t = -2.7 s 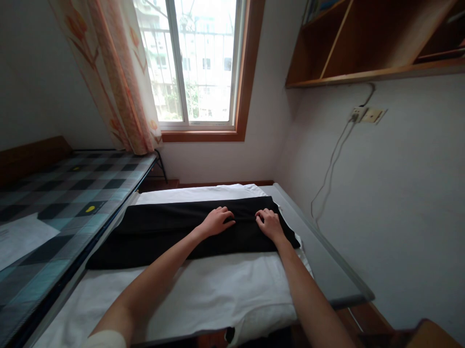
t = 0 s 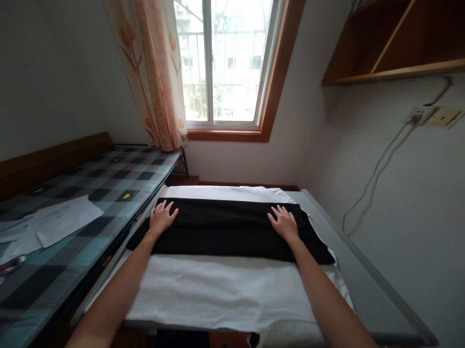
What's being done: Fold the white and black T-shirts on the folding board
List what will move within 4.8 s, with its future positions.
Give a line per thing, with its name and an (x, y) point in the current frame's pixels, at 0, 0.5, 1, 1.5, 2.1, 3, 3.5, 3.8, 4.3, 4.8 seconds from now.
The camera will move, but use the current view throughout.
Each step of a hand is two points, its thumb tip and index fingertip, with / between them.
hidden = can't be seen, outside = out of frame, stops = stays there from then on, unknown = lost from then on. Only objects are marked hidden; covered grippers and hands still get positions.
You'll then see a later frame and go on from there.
black T-shirt: (230, 228) (228, 229) (230, 230) (229, 229) (251, 228) stops
left hand: (177, 209)/(172, 202) (171, 202)/(165, 199) (165, 210)/(162, 204) (164, 210)/(161, 199) (212, 219)/(212, 210) (225, 216)/(224, 206) (220, 220)/(224, 209) (219, 219)/(224, 206) (214, 216)/(215, 219) (221, 218)/(221, 212)

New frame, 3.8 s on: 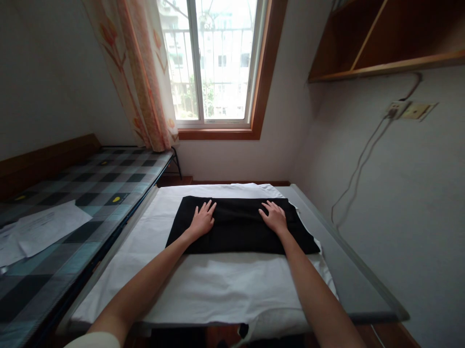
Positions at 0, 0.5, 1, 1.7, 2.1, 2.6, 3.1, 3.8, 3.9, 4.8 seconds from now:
left hand: (211, 218)/(215, 204) (205, 215)/(206, 217) (212, 217)/(212, 210) (212, 216)/(213, 207) (213, 209)/(216, 202) (217, 220)/(217, 210) (225, 213)/(221, 204) (225, 219)/(225, 209) stops
right hand: (260, 210)/(262, 204) (260, 210)/(262, 204) (260, 210)/(262, 204) (260, 210)/(262, 204) (261, 210)/(262, 204) (261, 210)/(262, 205) (260, 210)/(262, 205) (271, 213)/(272, 208) (279, 214)/(282, 211) (291, 215)/(296, 221)

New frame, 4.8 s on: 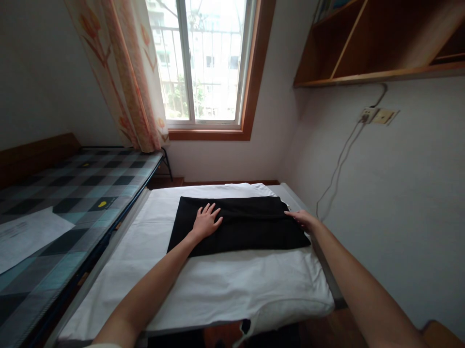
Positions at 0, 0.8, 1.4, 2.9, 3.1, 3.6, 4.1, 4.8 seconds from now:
black T-shirt: (238, 224) (219, 226) stops
left hand: (222, 218)/(221, 210) (223, 227)/(233, 221) (246, 254)/(248, 236) (215, 223)/(215, 211) (217, 221)/(219, 212) (219, 221)/(219, 214) (220, 215)/(220, 206) (201, 206)/(201, 200)
right hand: (283, 211)/(288, 217) (230, 215)/(230, 207) (234, 196)/(235, 195) (232, 207)/(233, 200) (233, 207)/(233, 200) (227, 210)/(224, 200) (226, 213)/(223, 204) (254, 206)/(257, 213)

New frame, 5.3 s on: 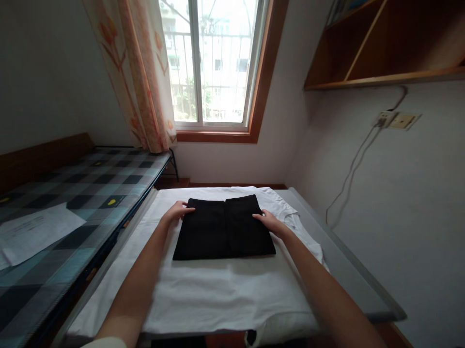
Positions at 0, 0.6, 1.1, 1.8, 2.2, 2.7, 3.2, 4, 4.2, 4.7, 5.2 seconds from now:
black T-shirt: (224, 227) (248, 226) (226, 223) (225, 226) (226, 226) (247, 219) (251, 219) (244, 219) (244, 219) (239, 221) (239, 223)
white T-shirt: (214, 268) (214, 268) (214, 268) (214, 268) (214, 268) (214, 268) (214, 268) (212, 258) (208, 259) (202, 259) (202, 259)
left hand: (195, 209)/(190, 207) (214, 205)/(210, 202) unknown
right hand: (252, 215)/(254, 214) (276, 213)/(278, 213) (243, 209)/(241, 207) (228, 228)/(229, 211) (239, 228)/(243, 219) (266, 209)/(270, 200) (249, 226)/(249, 212) (257, 240)/(259, 224) (251, 241)/(252, 225) (266, 222)/(269, 231) (258, 219)/(264, 222)

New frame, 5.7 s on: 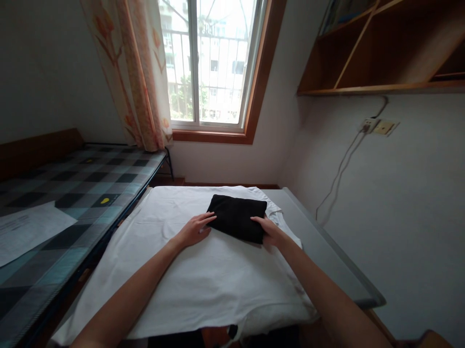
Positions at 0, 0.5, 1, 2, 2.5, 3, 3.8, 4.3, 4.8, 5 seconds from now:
black T-shirt: (237, 217) (280, 173) (295, 201) stops
white T-shirt: (202, 255) (202, 255) (202, 255) (217, 246) (218, 233) (219, 223) (218, 226) (215, 224) stops
left hand: (209, 228)/(218, 217) (210, 229)/(216, 221) (210, 229)/(216, 223) (194, 220)/(187, 209) (194, 209)/(188, 199) (196, 199)/(191, 191) (170, 218)/(168, 208) (166, 216)/(163, 207) (166, 219)/(163, 208) (165, 221)/(163, 210)
right hand: (251, 218)/(249, 211) (290, 173)/(296, 165) (307, 204)/(325, 199) (254, 224)/(255, 214) (249, 214)/(250, 204) (246, 204)/(248, 197) (258, 218)/(258, 210) (255, 213)/(255, 205) (257, 214)/(257, 206) (258, 216)/(258, 208)

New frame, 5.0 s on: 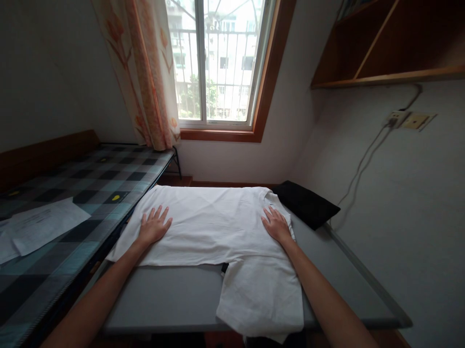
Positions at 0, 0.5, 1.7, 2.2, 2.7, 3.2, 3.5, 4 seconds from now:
left hand: (169, 220)/(168, 208) (165, 231)/(163, 218) (164, 219)/(163, 209) (165, 213)/(164, 204) (167, 216)/(163, 208) (215, 225)/(217, 217) (224, 243)/(228, 232) (224, 263)/(238, 255)
right hand: (263, 218)/(264, 210) (268, 227)/(268, 217) (263, 215)/(263, 208) (261, 210)/(260, 203) (265, 213)/(263, 208) (273, 223)/(269, 216) (275, 227)/(270, 220) (280, 248)/(270, 244)

